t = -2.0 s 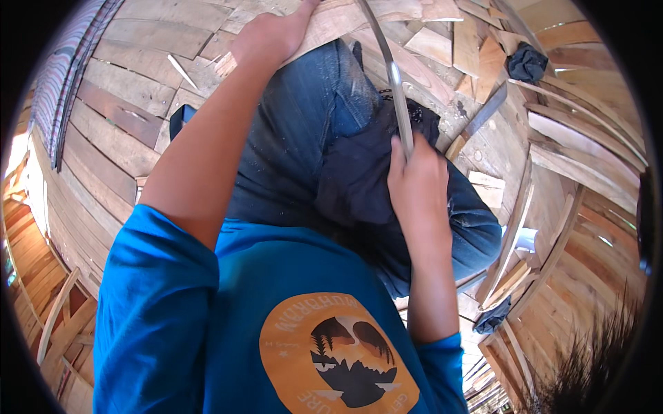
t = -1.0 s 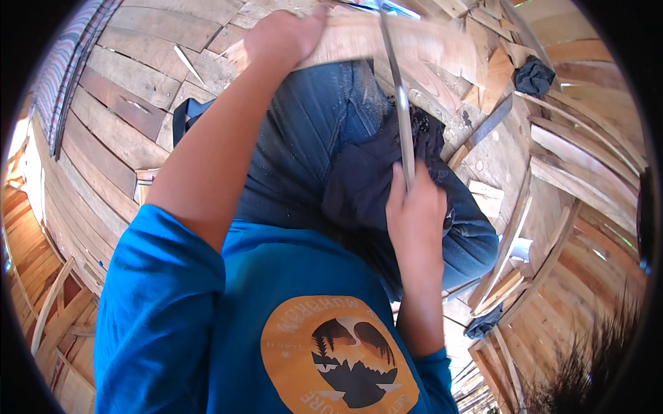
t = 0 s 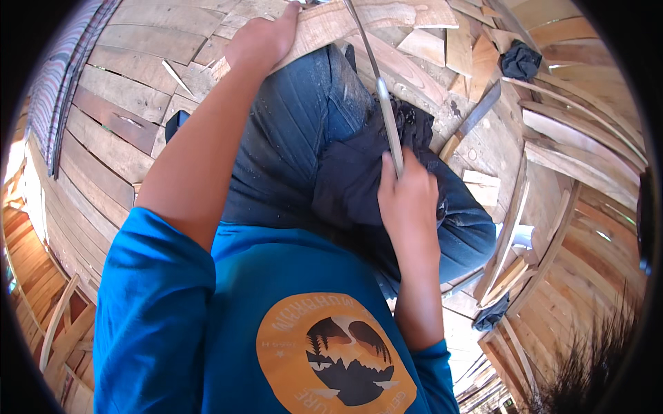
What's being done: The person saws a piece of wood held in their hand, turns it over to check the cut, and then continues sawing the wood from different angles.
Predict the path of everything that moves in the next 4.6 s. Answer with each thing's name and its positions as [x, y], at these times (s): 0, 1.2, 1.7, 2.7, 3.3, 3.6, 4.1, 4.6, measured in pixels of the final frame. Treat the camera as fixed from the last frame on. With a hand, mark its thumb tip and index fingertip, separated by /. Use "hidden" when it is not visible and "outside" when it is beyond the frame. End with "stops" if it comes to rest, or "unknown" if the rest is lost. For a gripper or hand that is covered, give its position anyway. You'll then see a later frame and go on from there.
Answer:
hand saw with long wooden handle: [382, 89] [387, 78] [461, 171] [502, 190] [503, 184] [509, 186] stops
longer wooden board with a jagged end: [306, 31] [298, 36] [293, 35] [480, 66] [466, 52] stops
short rectangular wooden offcut: hidden hidden [371, 74] [371, 74] [365, 72] [368, 66] [454, 18] [467, 28]
left hand: outside/[264, 33] outside/[265, 30] [282, 3]/[262, 37] [411, 84]/[431, 56] [339, 84]/[367, 60] [356, 59]/[357, 55] [439, 1]/[441, 2] [451, 16]/[448, 10]
right hand: [389, 156]/[394, 166] [377, 149]/[381, 162] [433, 219]/[429, 237] [469, 213]/[465, 224] [473, 207]/[470, 217] [480, 208]/[476, 217] stops

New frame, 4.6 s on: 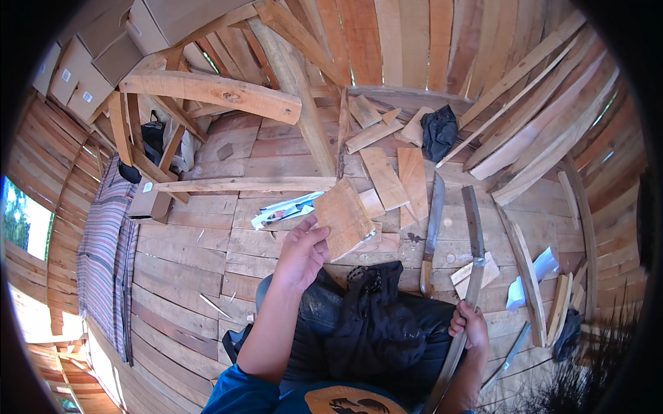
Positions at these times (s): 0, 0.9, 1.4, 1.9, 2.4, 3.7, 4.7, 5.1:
hand saw with long wooden handle: [479, 262] [479, 261] [444, 213] [442, 215] [442, 216] [447, 267] stops
longer wooden board with a jagged end: [365, 244] [365, 244] [365, 244] [365, 244] [365, 244] [365, 244] [355, 228] [348, 217]
short rectangular wooden offcut: [343, 218] [325, 218] [354, 260] [368, 277] [359, 274] [248, 256] [256, 256] [256, 256]
left hand: [324, 228]/[327, 212] [321, 248]/[290, 212] [344, 287]/[330, 252] [348, 293]/[353, 268] [343, 290]/[340, 260] [249, 255]/[237, 241] [336, 243]/[340, 224] [336, 223]/[336, 219]
right hand: [461, 301]/[462, 311] [460, 301]/[463, 311] [401, 296]/[420, 301] [387, 305]/[411, 301] [384, 311]/[409, 296] [445, 308]/[448, 310] [447, 315]/[453, 307] [447, 313]/[453, 305]

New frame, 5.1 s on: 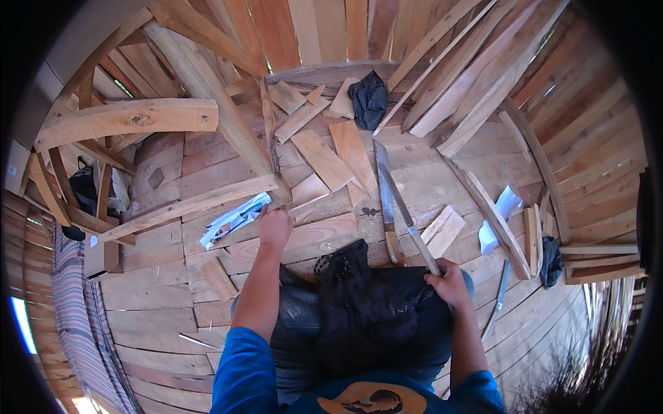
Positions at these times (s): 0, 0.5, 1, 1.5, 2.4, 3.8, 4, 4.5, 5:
hand saw with long wooden handle: [412, 231] [421, 242] [343, 277] [325, 297] [304, 306] [311, 307] [289, 303] [295, 297] [311, 296]
longer wooden board with a jagged end: [297, 212] [304, 259] [219, 338] [228, 338] [215, 337] [205, 333] [196, 335] [208, 337] [196, 335]
left hand: [286, 219]/[284, 215] [284, 236]/[276, 228] [241, 310]/[228, 306] [251, 313]/[242, 310] [252, 314]/[245, 313] [253, 305]/[241, 303] [245, 305]/[231, 302] [252, 307]/[244, 302] [249, 303]/[233, 302]
right hand: [426, 277]/[429, 267] [429, 292]/[421, 282] [370, 319]/[359, 313] [354, 334]/[348, 325] [337, 336]/[337, 327] [336, 336]/[341, 332] [320, 334]/[327, 330] [323, 329]/[331, 325] [329, 332]/[335, 329]

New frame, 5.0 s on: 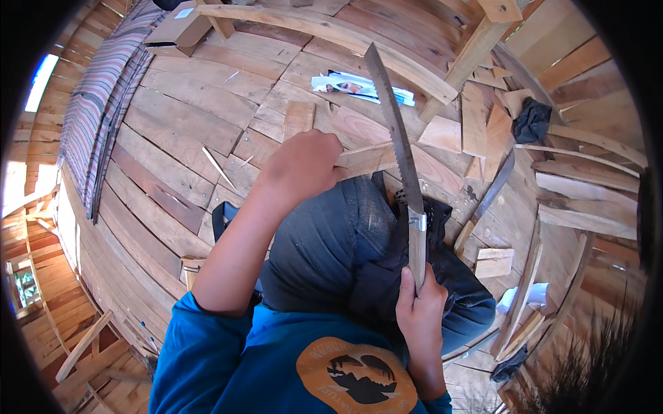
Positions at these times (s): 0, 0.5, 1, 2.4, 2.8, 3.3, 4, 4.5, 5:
hand saw with long wooden handle: [417, 221] [410, 215] [413, 233] [421, 231] [428, 215] [432, 227] [404, 194] [403, 223] [409, 216]
longer wooden board with a jagged end: [347, 164] [352, 167] [352, 164] [352, 159] [344, 158] [346, 155] [344, 163] [320, 180] [319, 176]
left hand: [344, 174]/[324, 159] [347, 178]/[327, 162] [348, 176]/[331, 156] [347, 173]/[331, 153] [342, 168]/[327, 148] [342, 168]/[326, 151] [345, 169]/[331, 139] [326, 193]/[315, 153] [335, 154]/[313, 143]
right hand: [405, 270]/[407, 270] [403, 261]/[406, 263] [408, 276]/[411, 280] [413, 277]/[416, 281] [413, 265]/[417, 270] [417, 277]/[421, 284] [399, 243]/[404, 247] [401, 271]/[400, 275] [403, 267]/[403, 271]

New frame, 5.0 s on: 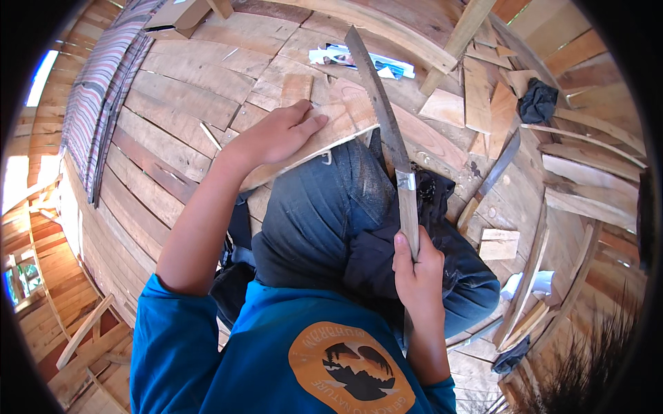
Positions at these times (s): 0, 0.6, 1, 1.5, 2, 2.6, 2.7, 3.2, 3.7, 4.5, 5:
hand saw with long wooden handle: [406, 180] [389, 188] [392, 177] [390, 169] [394, 174] [423, 199] [409, 201] [394, 164] [399, 173] [400, 169] [385, 148]
longer wooden board with a jagged end: [311, 140] [333, 157] [339, 156] [341, 157] [345, 153] [346, 156] [349, 155] [346, 153] [345, 162] [340, 170] [344, 162]
left hand: [326, 115]/[305, 109] [334, 131]/[317, 127] [339, 131]/[325, 126] [348, 130]/[334, 124] [346, 126]/[337, 121] [347, 128]/[339, 122] [347, 129]/[338, 124] [350, 121]/[335, 121] [346, 123]/[334, 123] [355, 131]/[342, 128] [357, 125]/[338, 121]
right hand: [400, 235]/[400, 241] [394, 238]/[396, 241] [395, 225]/[400, 231] [391, 220]/[395, 225] [394, 222]/[397, 230] [415, 249]/[418, 257] [404, 246]/[408, 253] [395, 215]/[401, 222] [397, 228]/[403, 231] [396, 230]/[401, 232] [387, 207]/[393, 210]

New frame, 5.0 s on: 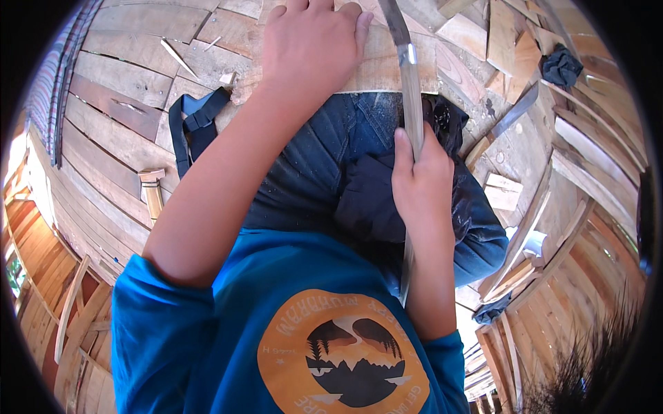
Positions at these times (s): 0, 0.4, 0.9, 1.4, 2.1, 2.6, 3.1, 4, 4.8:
hand saw with long wooden handle: [407, 55] [527, 145] [540, 127] [504, 101] [524, 127] [495, 114] [412, 112] [412, 88] [410, 75]
longer wooden board with a jagged end: [347, 66] outside [442, 72] [367, 82] [417, 58] [310, 73] [328, 51] [327, 48] [336, 52]
left hand: [371, 21]/[342, 15] outside [493, 24]/[491, 93] [344, 73]/[409, 89] [446, 97]/[421, 69] [307, 97]/[281, 39] [357, 88]/[294, 24] [377, 69]/[305, 19] [380, 50]/[316, 5]
right hand: [403, 129]/[409, 134] [481, 192]/[470, 196] [472, 183]/[479, 189] [433, 174]/[459, 176] [464, 186]/[466, 190] [469, 187]/[454, 174] [414, 178]/[416, 173] [415, 162]/[421, 163] [408, 151]/[414, 151]

